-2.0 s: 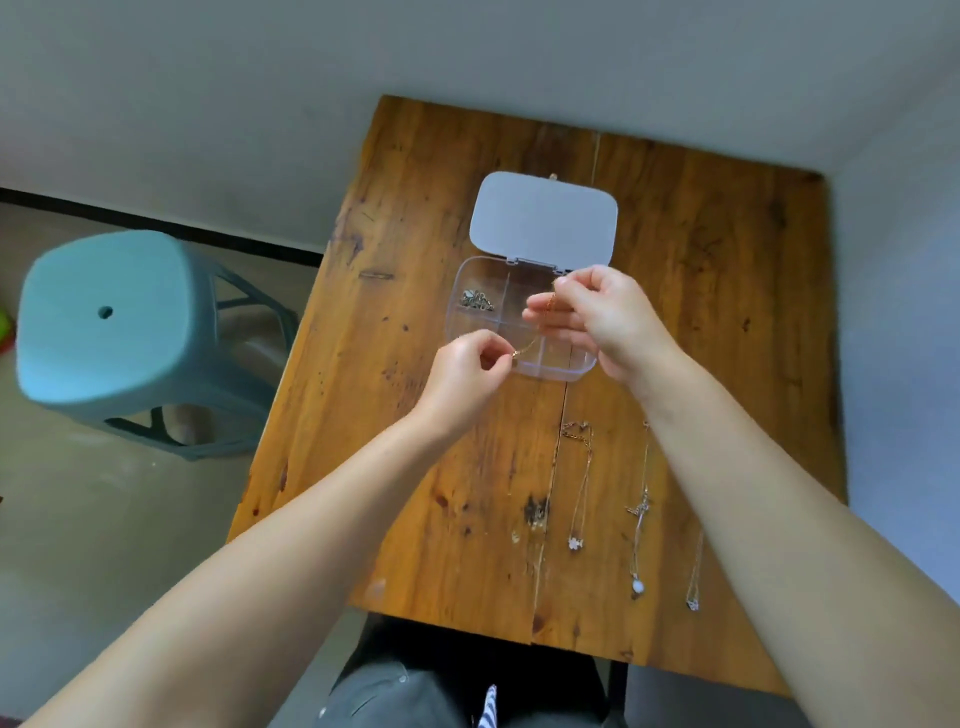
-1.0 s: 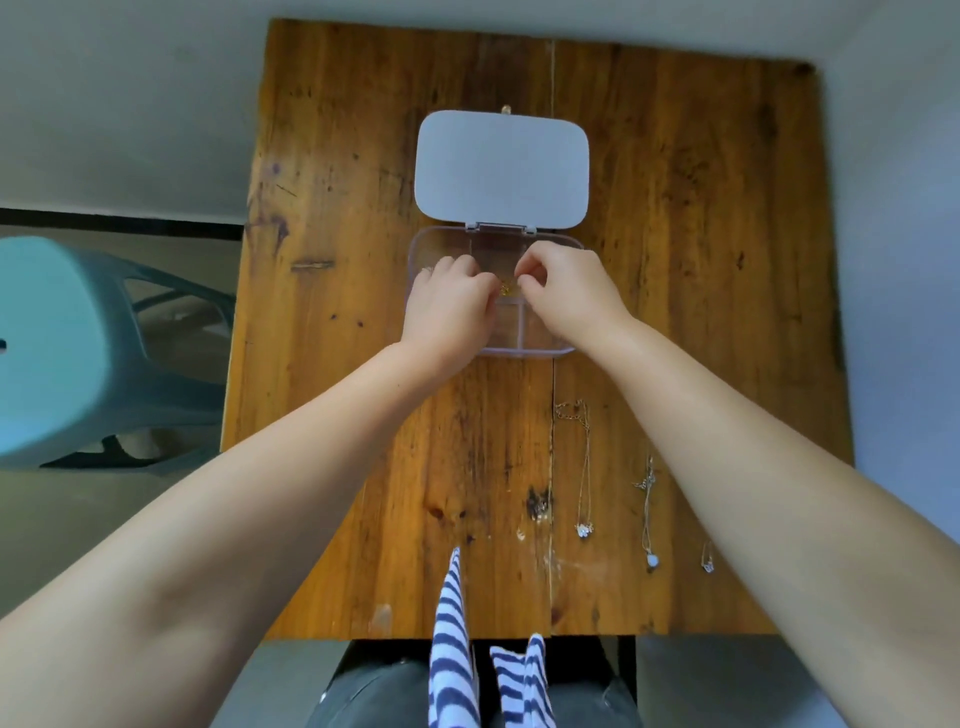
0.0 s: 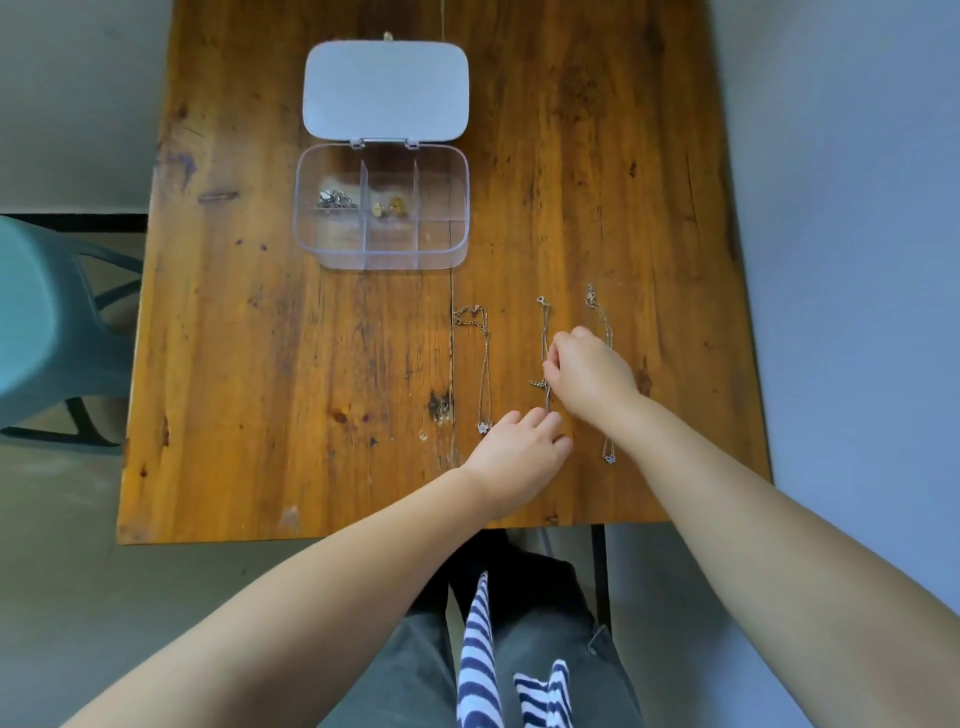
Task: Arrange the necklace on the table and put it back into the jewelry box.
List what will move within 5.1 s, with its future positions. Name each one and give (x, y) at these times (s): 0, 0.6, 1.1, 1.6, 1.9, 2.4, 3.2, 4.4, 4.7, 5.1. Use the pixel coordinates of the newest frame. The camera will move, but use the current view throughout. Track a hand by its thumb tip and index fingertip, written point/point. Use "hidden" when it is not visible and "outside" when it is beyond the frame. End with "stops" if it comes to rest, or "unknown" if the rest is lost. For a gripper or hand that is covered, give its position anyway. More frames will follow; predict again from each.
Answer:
silver necklace with round pendant: (545, 383) (544, 377) (377, 183) (330, 244) (334, 245) stops
silver necklace with small pendant: (607, 342) (607, 342) (607, 342) (607, 342) (607, 342) (607, 342) (593, 360) (383, 226) (384, 243) (385, 249)
left hand: (538, 451)/(551, 442) (529, 431)/(542, 422) (358, 237)/(364, 231) (311, 264)/(325, 257) (319, 269)/(334, 258) (592, 430)/(589, 417) (574, 443)/(600, 404) (368, 225)/(377, 240) stops
right hand: (551, 350)/(558, 356) (545, 347)/(548, 349) (378, 130)/(361, 131) (347, 225)/(323, 242) (378, 197)/(351, 207) (620, 317)/(625, 299) (606, 279)/(596, 283) (388, 200)/(385, 202) (390, 217)/(384, 228) (403, 202)/(396, 212)

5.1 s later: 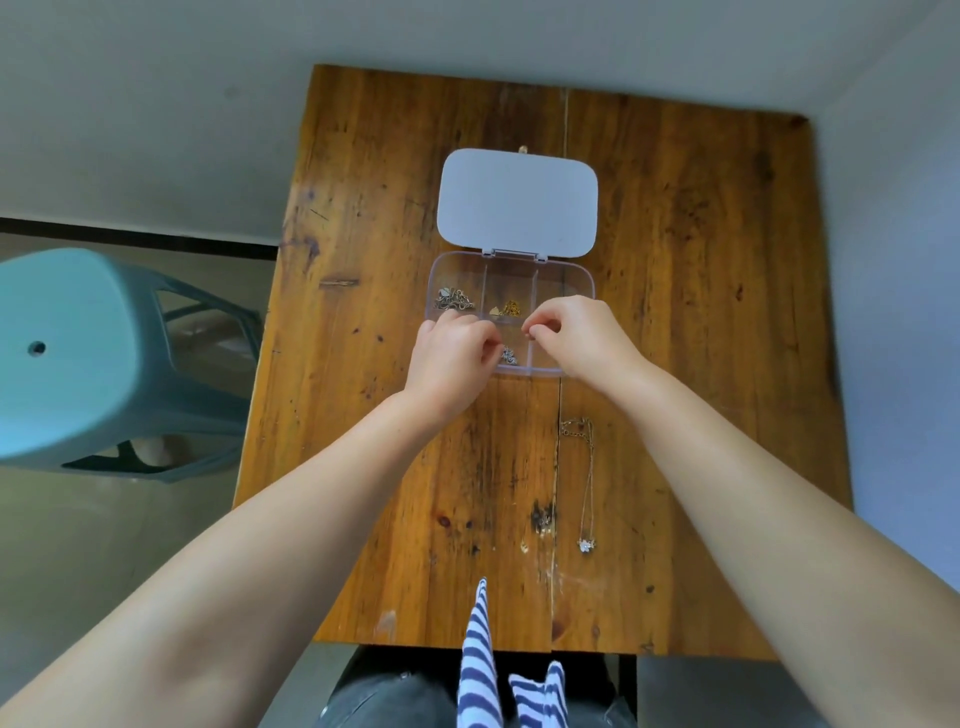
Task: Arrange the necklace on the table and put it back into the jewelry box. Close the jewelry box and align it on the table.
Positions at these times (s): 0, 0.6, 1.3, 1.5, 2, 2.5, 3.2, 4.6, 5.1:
silver necklace with flower pendant: (586, 480) (586, 480) (586, 480) (586, 480) (586, 480) (591, 490) (696, 460) (727, 474) (727, 474)
left hand: (497, 336)/(496, 344) (499, 341)/(496, 352) (460, 230)/(459, 235) (488, 265)/(489, 271) (570, 531)/(562, 516) (593, 552)/(580, 535) (657, 530)/(655, 532) (682, 474)/(668, 456) (447, 194)/(421, 179)
right hand: (534, 319)/(520, 323) (601, 331)/(584, 337) (593, 243)/(581, 240) (611, 272)/(594, 271) (568, 426)/(572, 410) (613, 413)/(608, 421) (752, 384)/(733, 369) (736, 348)/(715, 333) (592, 222)/(605, 214)

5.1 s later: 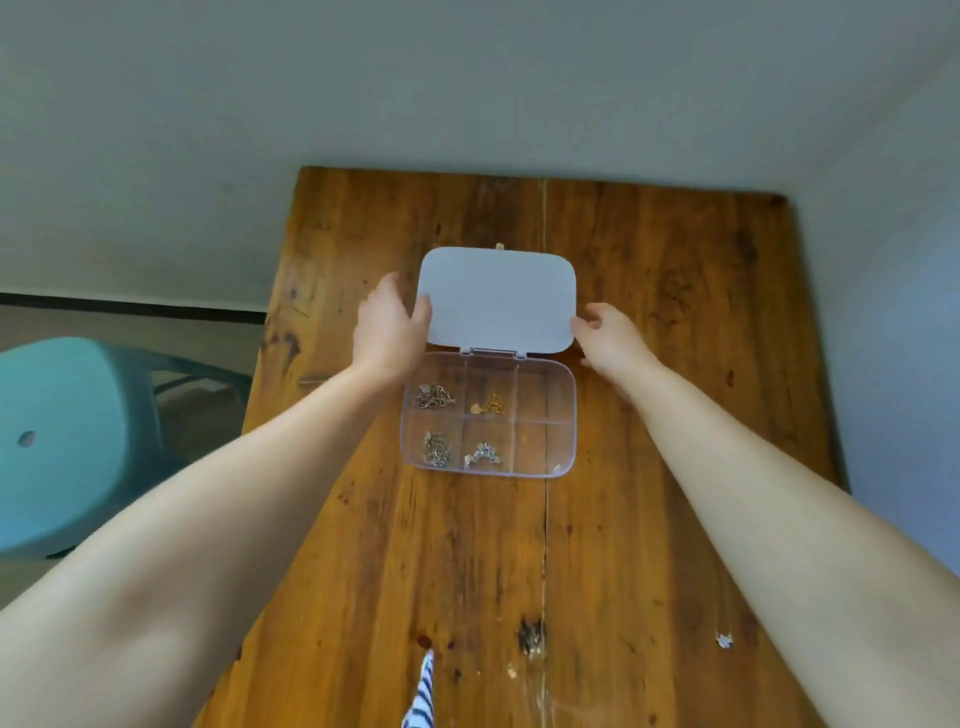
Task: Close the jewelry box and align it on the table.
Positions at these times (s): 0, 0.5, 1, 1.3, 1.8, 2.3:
clear jewelry box with white lid: (492, 371) (494, 373) (491, 418) (489, 421) (490, 418) (487, 306)
left hand: (424, 295)/(399, 278) (408, 313)/(419, 296) (406, 365)/(405, 360) (418, 420)/(400, 387) (419, 434)/(409, 406) (419, 317)/(410, 301)
right hand: (572, 314)/(587, 302) (580, 311)/(577, 298) (597, 388)/(577, 372) (566, 437)/(575, 401) (559, 451)/(573, 422) (553, 324)/(561, 307)

